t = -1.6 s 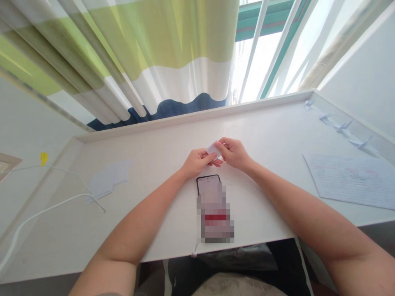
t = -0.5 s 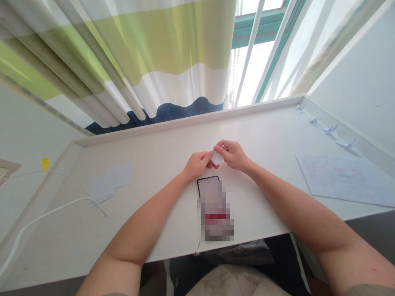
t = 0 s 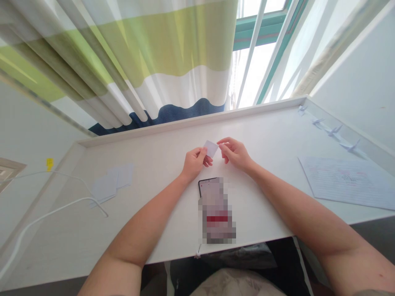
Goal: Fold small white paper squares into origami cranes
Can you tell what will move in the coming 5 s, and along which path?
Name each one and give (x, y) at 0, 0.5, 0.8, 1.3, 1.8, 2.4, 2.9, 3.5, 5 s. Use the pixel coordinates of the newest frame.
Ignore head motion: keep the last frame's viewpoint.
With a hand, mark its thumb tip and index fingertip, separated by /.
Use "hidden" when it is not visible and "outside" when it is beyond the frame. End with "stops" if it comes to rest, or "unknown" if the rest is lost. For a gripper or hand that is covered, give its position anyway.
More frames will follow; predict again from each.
small folded white paper square: (211, 149) (210, 155) (209, 154) (208, 155) (209, 156) (207, 149) (209, 154) (209, 157) (211, 157)
left hand: (210, 146)/(209, 156) (216, 154)/(214, 157) (213, 149)/(212, 156) (205, 143)/(209, 160) (212, 148)/(212, 158) (209, 151)/(204, 146) (208, 156)/(206, 151) (210, 163)/(208, 160) (209, 159)/(207, 162)
right hand: (217, 145)/(217, 147) (214, 150)/(215, 154) (214, 153)/(214, 154) (209, 160)/(207, 155) (212, 154)/(212, 157) (218, 149)/(214, 146) (215, 160)/(211, 161) (213, 163)/(213, 163) (214, 158)/(216, 161)

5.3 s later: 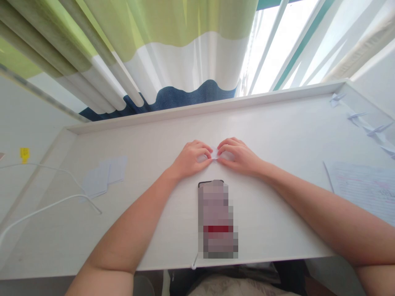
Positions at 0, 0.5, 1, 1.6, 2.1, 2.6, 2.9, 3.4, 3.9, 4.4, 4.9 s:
left hand: (211, 160)/(209, 162) (214, 159)/(211, 161) (209, 156)/(207, 160) (210, 160)/(206, 162) (209, 158)/(206, 162) (214, 162)/(212, 164) (215, 163)/(214, 154) stops
right hand: (219, 159)/(218, 158) (218, 159)/(218, 161) (220, 156)/(222, 160) (218, 155)/(222, 159) (223, 152)/(223, 156) (219, 155)/(221, 156) (218, 155)/(220, 156) (218, 154)/(218, 157) (217, 155)/(218, 156) (217, 154)/(219, 157) (219, 150)/(220, 154)

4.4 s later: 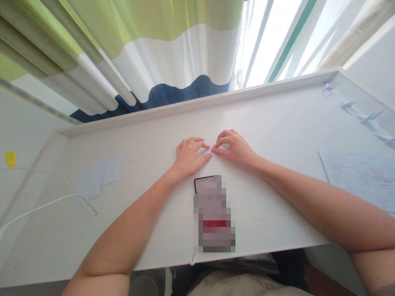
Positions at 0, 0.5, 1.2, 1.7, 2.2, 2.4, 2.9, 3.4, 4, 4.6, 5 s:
left hand: (210, 155)/(209, 151) (209, 157)/(209, 149) (209, 157)/(209, 144) (210, 157)/(211, 155) (211, 158)/(212, 158) (210, 157)/(212, 157) (202, 152)/(204, 153) (206, 153)/(204, 152) (206, 151)/(205, 153) (206, 152)/(208, 152) (206, 151)/(208, 151)
right hand: (212, 150)/(214, 153) (214, 146)/(215, 150) (214, 149)/(214, 150) (215, 149)/(216, 150) (215, 148)/(215, 146) (215, 150)/(210, 143) (218, 151)/(210, 147) (218, 150)/(214, 147) (216, 148)/(215, 148) (215, 150)/(214, 149) (214, 151)/(215, 154)

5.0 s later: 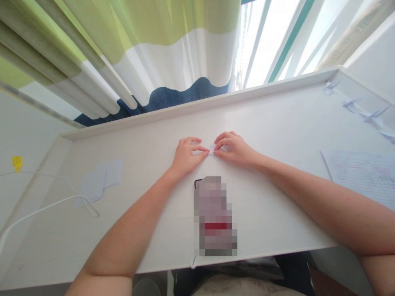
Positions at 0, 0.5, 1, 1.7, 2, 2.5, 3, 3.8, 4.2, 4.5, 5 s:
left hand: (206, 153)/(208, 152) (206, 152)/(208, 152) (206, 153)/(208, 147) (207, 154)/(213, 155) (211, 161)/(216, 162) (214, 164)/(221, 159) (210, 157)/(217, 151) (208, 152)/(211, 154) (207, 150)/(208, 154) (207, 150)/(207, 156) (206, 148)/(208, 148)
right hand: (214, 152)/(215, 155) (215, 152)/(215, 154) (219, 152)/(211, 142) (219, 153)/(215, 151) (220, 150)/(215, 148) (218, 146)/(219, 148) (218, 146)/(217, 149) (213, 154)/(213, 156) (212, 152)/(214, 155) (211, 151)/(214, 154) (213, 149)/(212, 152)

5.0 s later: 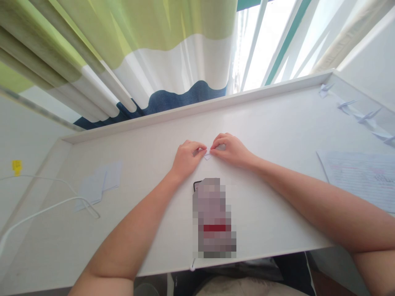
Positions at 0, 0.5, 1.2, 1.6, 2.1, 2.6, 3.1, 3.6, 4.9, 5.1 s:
left hand: (205, 150)/(207, 150) (203, 150)/(207, 150) (206, 154)/(207, 150) (204, 152)/(206, 149) (206, 153)/(208, 152) (205, 155)/(205, 150) (206, 154)/(208, 153) (206, 154)/(207, 157) stops
right hand: (211, 151)/(211, 154) (212, 149)/(211, 153) (208, 150)/(211, 153) (208, 150)/(212, 152) (208, 149)/(211, 152) (210, 150)/(209, 153) (209, 152)/(209, 154) (212, 148)/(211, 152) (213, 148)/(216, 151) (217, 145)/(218, 148)

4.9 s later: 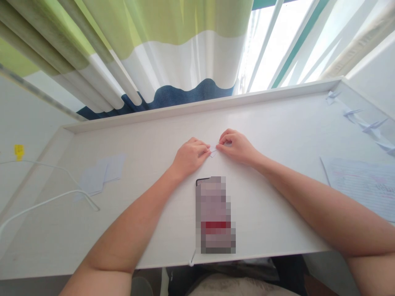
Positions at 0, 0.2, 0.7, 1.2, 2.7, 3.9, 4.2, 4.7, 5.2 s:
left hand: (209, 152)/(210, 156) (209, 152)/(210, 157) (210, 152)/(210, 156) (210, 152)/(212, 154) (208, 151)/(208, 150) (206, 153)/(211, 148) stops
right hand: (218, 146)/(220, 150) (221, 144)/(222, 147) (219, 145)/(221, 148) (221, 146)/(213, 149) (220, 154)/(208, 154) (215, 151)/(212, 156) stops

